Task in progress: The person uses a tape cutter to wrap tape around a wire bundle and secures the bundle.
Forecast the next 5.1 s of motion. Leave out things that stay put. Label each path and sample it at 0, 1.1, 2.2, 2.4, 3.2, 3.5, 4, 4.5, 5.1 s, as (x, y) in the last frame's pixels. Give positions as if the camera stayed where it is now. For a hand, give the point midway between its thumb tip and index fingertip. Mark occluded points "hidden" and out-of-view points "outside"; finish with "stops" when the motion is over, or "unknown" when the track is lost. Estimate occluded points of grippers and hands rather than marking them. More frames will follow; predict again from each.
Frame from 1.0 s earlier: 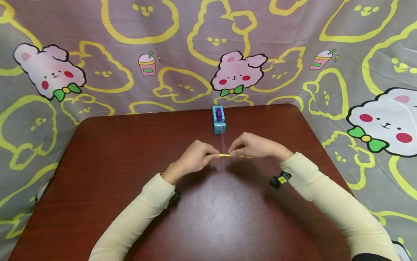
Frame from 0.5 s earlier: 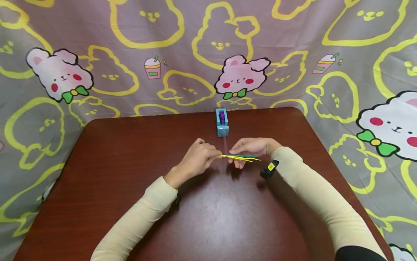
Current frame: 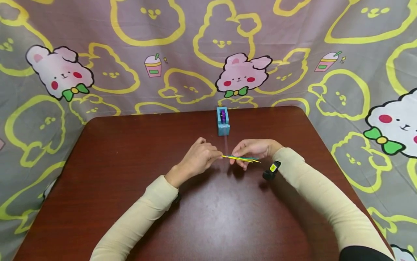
yellow and green wire bundle: (233, 157) (228, 153) (229, 151) (231, 151) (232, 150) (232, 149) (229, 147) (228, 148) (228, 144)
left hand: (221, 159) (223, 155) (222, 153) (222, 153) (223, 152) (225, 151) (220, 143) (221, 147) (220, 147)
right hand: (233, 161) (238, 152) (232, 153) (232, 153) (235, 154) (236, 153) (236, 152) (236, 151) (235, 148)

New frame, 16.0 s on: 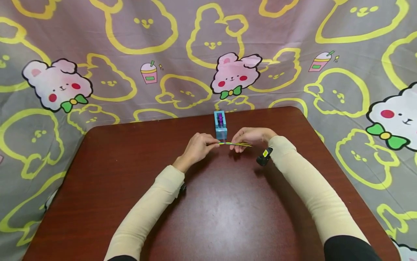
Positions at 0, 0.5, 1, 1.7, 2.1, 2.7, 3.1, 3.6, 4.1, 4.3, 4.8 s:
yellow and green wire bundle: (227, 143) (226, 139) (227, 138) (226, 138) (224, 135) (225, 136) (226, 138) (223, 135) stops
left hand: (220, 145) (220, 141) (219, 140) (219, 140) (219, 136) (217, 137) (217, 139) (217, 135) stops
right hand: (232, 146) (232, 142) (232, 140) (232, 140) (231, 134) (229, 139) (229, 140) (229, 137) (230, 138) (230, 139) (229, 133)

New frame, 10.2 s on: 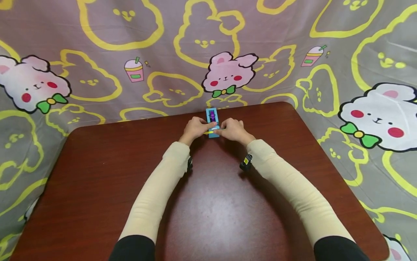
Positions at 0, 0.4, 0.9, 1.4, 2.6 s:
left hand: (212, 125) (212, 126) (213, 125) (210, 125) (200, 139)

